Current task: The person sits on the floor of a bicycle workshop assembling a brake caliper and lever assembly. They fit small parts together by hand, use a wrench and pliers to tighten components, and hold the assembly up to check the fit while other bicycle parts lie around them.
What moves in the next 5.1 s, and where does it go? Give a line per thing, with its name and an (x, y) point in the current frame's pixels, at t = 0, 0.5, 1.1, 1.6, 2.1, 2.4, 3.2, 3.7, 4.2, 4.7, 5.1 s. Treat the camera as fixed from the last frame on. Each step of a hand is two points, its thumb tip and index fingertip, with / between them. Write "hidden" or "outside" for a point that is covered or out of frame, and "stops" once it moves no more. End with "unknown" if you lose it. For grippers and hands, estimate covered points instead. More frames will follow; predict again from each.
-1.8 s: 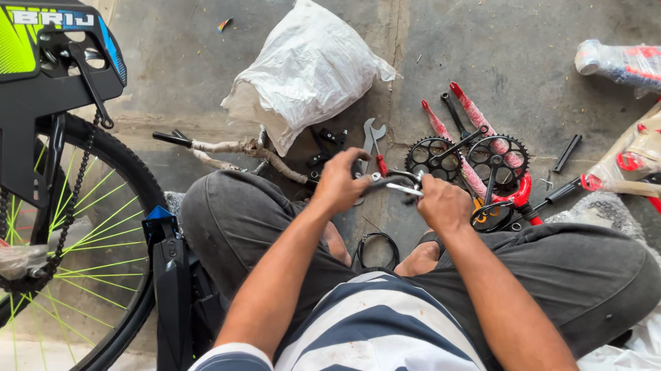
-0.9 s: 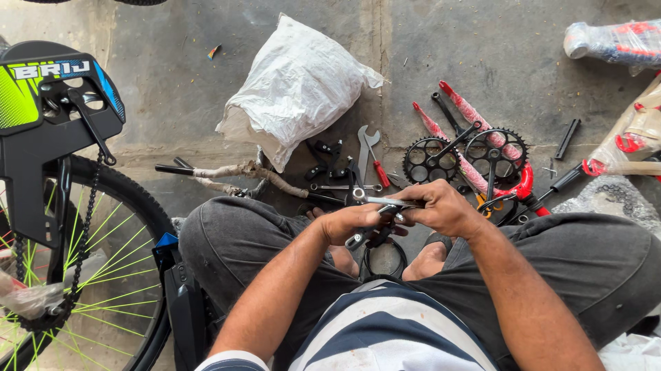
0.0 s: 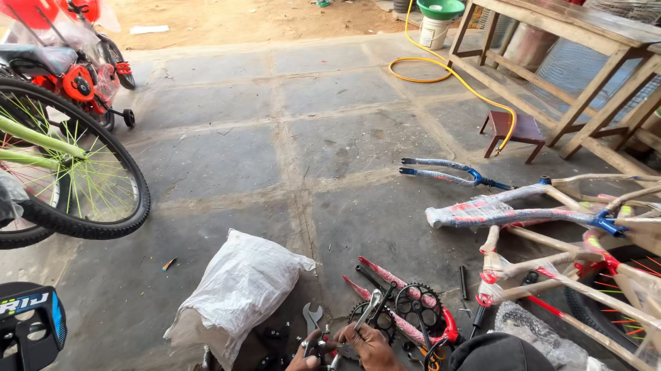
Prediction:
black brake caliper: (320, 348) (319, 370) (321, 370) outside (330, 360) (330, 355) (327, 366) (312, 358) (318, 361) (325, 350) (328, 351)
silver ring spanner: (359, 322) (378, 329) outside (376, 323) outside outside (392, 329) (381, 313) (352, 321) (345, 320) (347, 321)
left hand: (320, 343)/(331, 310) outside/(327, 346) outside/(329, 343) outside/(342, 349) outside/(334, 343) outside/(335, 334) outside/(341, 343) (298, 366)/(321, 329) outside/(321, 334) (326, 359)/(326, 323) (324, 367)/(331, 324)
right hand: (340, 323)/(336, 334) (361, 340)/(359, 338) outside/(344, 370) (370, 325)/(365, 337) (349, 370)/(352, 366) outside/(341, 356) (374, 337)/(370, 351) (370, 337)/(384, 301) (347, 363)/(344, 352) (342, 354)/(344, 347) (344, 345)/(347, 348)

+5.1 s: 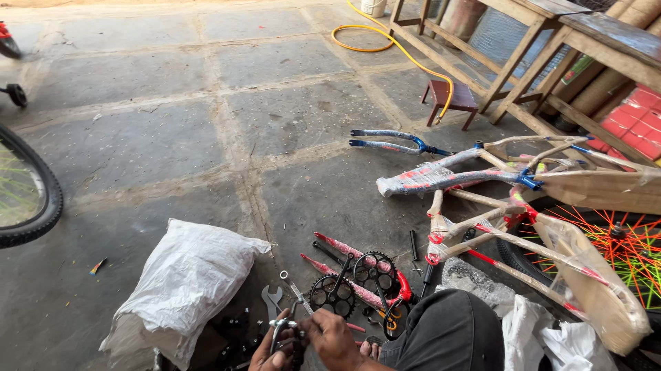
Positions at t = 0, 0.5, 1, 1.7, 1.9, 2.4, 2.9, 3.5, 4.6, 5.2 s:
black brake caliper: (285, 332) (296, 337) (294, 344) (294, 351) (292, 350) (290, 348) (301, 351) (296, 353) (305, 356) (305, 360)
silver ring spanner: (303, 299) (315, 281) (309, 292) (303, 297) (302, 297) (310, 290) (329, 280) (317, 287) (318, 293) (315, 295)
left hand: (282, 349)/(287, 304) (300, 352)/(305, 315) (286, 361)/(301, 325) (282, 367)/(302, 330) (280, 365)/(301, 330) (273, 367)/(296, 328) outside/(306, 340) outside/(302, 340) outside/(311, 341) outside/(311, 344)
right hand: (301, 323)/(305, 325) (313, 312)/(312, 308) (322, 319)/(317, 311) (319, 321)/(315, 314) (323, 319)/(315, 313) (332, 302)/(326, 301) (321, 325)/(320, 320) (327, 330)/(318, 323) (321, 325)/(336, 327) (323, 330)/(328, 330)

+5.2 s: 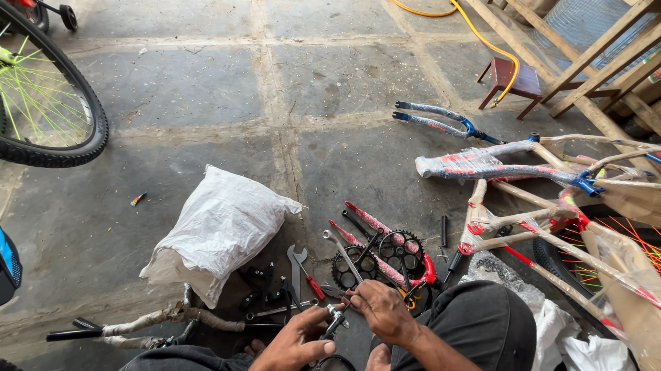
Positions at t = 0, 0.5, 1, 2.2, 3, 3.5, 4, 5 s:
black brake caliper: (335, 322) (306, 299) (291, 294) (316, 316) (318, 294) (312, 298) (307, 300) (313, 320)
silver ring spanner: (349, 263) (367, 281) (357, 306) (345, 309) (342, 310) (338, 303) (341, 313) (386, 301)
left hand: (328, 347)/(342, 308) (292, 318)/(314, 277) (270, 309)/(297, 266) (329, 345)/(319, 286) (318, 303)/(309, 281) (318, 303)/(315, 283) (310, 304)/(309, 293) (311, 313)/(314, 302)
right hand: (354, 298)/(357, 298) (364, 308)/(355, 282) (343, 300)/(332, 302) (343, 311)/(351, 302) (322, 303)/(324, 293) (319, 301)/(322, 291) (312, 305)/(318, 296) (341, 327)/(321, 291)

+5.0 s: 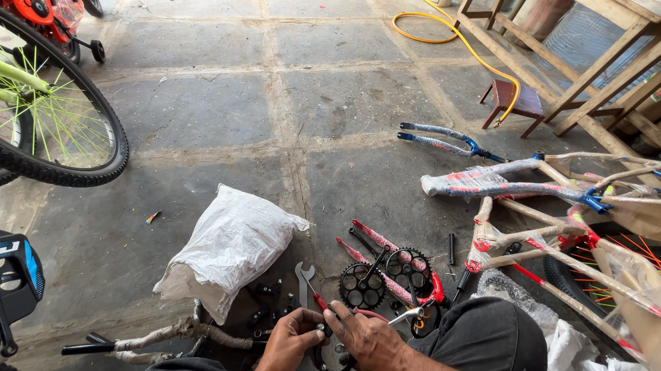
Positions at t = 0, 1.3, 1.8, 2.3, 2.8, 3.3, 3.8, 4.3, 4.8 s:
black brake caliper: (322, 338) (315, 336) (315, 328) (316, 323) (313, 325) (315, 326) (316, 323) (325, 317) (323, 309)
silver ring spanner: (395, 319) (359, 338) (348, 333) (353, 331) (349, 329) (353, 328) (354, 327) (356, 298) (360, 303)
left hand: (320, 331)/(323, 320) (323, 329)/(317, 319) (318, 324)/(318, 311) (319, 325)/(318, 313) (316, 326)/(316, 314) (319, 322)/(318, 312) (318, 324)/(317, 312) (319, 318)/(316, 315) (336, 335)/(309, 286)
right hand: (351, 346)/(330, 308) (332, 344)/(322, 312) (321, 324)/(330, 311) (320, 322)/(329, 313) (320, 319)/(328, 316) (320, 314)/(329, 316) (320, 316)/(329, 318) (336, 294)/(346, 296) (343, 309)/(337, 299)

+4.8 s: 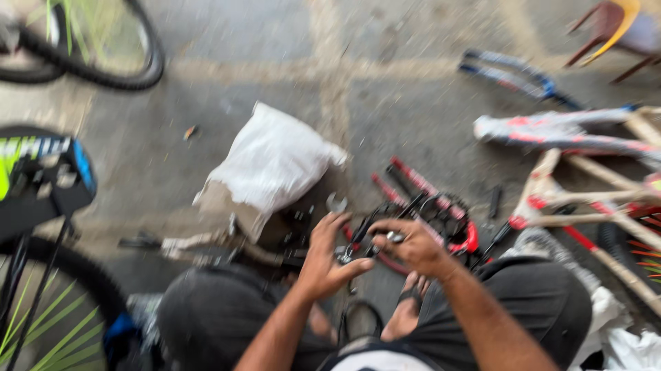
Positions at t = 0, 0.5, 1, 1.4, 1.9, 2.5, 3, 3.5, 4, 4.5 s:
black brake caliper: (357, 239) (344, 245) (350, 243) (355, 244) (370, 278) (361, 255) (352, 255) (360, 257) (368, 252) (354, 256)
silver ring spanner: (396, 238) (399, 229) (390, 255) (373, 255) (440, 247) (379, 259) (426, 239) (412, 262) (402, 247) (405, 255)
left hand: (368, 265)/(345, 215) (370, 263)/(340, 211) (370, 268)/(357, 250) (363, 267)/(357, 247) (367, 281)/(368, 274) (372, 274)/(358, 257) (367, 280)/(361, 265) (364, 283)/(363, 245) (371, 252)/(371, 230) (345, 233)/(363, 233)
right hand: (377, 241)/(372, 232) (377, 233)/(386, 225) (376, 258)/(377, 261) (365, 258)/(380, 267) (394, 295)/(409, 293) (377, 262)/(380, 271) (383, 282)/(393, 273) (383, 270)/(369, 254) (379, 243)/(376, 233) (368, 254)/(352, 239)

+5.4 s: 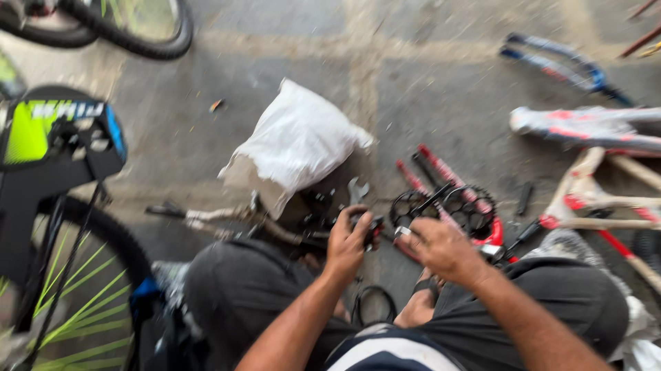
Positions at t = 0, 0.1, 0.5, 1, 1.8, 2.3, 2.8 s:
silver ring spanner: (439, 239) (440, 234) (422, 183) (434, 212) (393, 224) (435, 213) (440, 215)
left hand: (366, 216)/(370, 213) (366, 218)/(370, 218) (376, 218)/(381, 209) (383, 216)/(385, 215) (381, 213)/(380, 209) (383, 223)/(379, 216) (378, 223)/(376, 218)
right hand: (407, 239)/(414, 234) (403, 238)/(412, 239) (387, 232)/(394, 227) (389, 233)/(393, 226) (391, 226)/(396, 229) (391, 232)/(396, 226) (390, 241)/(402, 242)

